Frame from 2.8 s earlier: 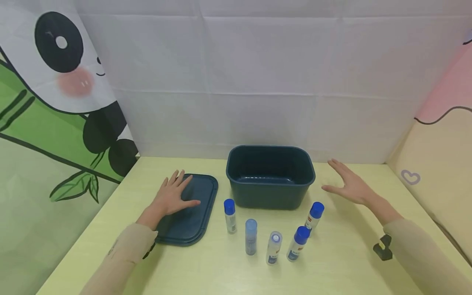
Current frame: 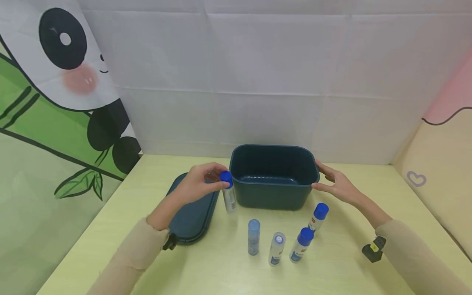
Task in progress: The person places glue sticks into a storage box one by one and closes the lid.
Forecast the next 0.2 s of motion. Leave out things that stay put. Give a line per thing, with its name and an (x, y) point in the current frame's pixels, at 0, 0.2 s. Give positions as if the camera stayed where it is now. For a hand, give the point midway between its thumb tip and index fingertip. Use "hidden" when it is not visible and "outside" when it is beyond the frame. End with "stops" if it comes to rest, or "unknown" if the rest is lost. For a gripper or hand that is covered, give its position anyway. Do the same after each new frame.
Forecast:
clear glue stick with blue cap: (229, 193) (232, 174)
left hand: (223, 179) (226, 159)

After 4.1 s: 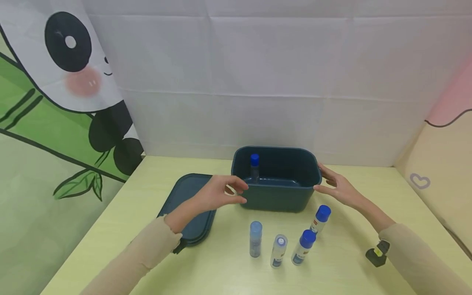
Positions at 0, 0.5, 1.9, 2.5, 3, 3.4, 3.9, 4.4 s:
light blue glue stick: (255, 238) (249, 247) (243, 178) (247, 164) (248, 178) (251, 179) stops
left hand: (240, 195) (243, 235) (238, 167) (242, 153) (243, 172) (246, 177) (247, 177) (247, 173)

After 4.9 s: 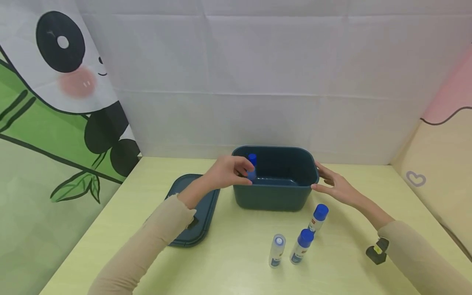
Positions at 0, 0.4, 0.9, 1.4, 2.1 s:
glue stick with clear cap: (277, 251) (277, 251) (277, 250) (275, 245) (270, 157)
left hand: (246, 178) (261, 224) (276, 243) (273, 235) (268, 144)

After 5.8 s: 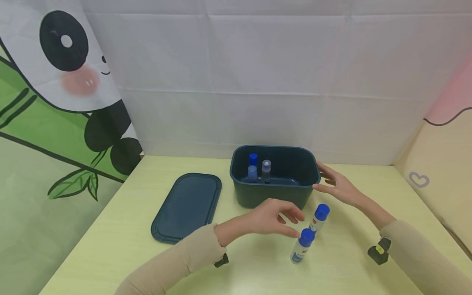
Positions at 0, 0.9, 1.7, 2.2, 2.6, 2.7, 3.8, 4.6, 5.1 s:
white glue stick with blue cap: (302, 246) (304, 246) (273, 190) (278, 168) (274, 180) (274, 181) (270, 189) stops
left hand: (294, 226) (302, 239) (271, 175) (275, 156) (269, 177) (269, 179) (265, 189) (266, 185) (277, 200)

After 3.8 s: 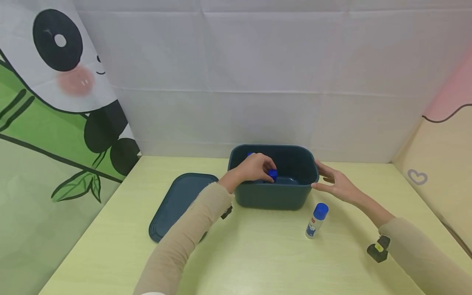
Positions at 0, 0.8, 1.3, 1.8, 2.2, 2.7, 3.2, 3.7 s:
white glue stick with blue cap: (316, 220) (316, 220) (316, 220) (316, 220) (318, 217) (314, 217) (302, 171) (292, 150)
left hand: (268, 176) (270, 172) (282, 184) (311, 209) (318, 209) (314, 208) (302, 158) (288, 141)

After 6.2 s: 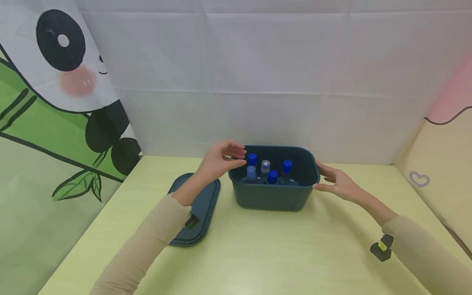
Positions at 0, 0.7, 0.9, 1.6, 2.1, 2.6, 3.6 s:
dark teal box lid: (187, 208) (187, 208) (187, 208) (185, 211) (185, 212) (179, 200) (251, 204)
left hand: (239, 157) (167, 199) (159, 207) (153, 209) (161, 201) (151, 187) (219, 179)

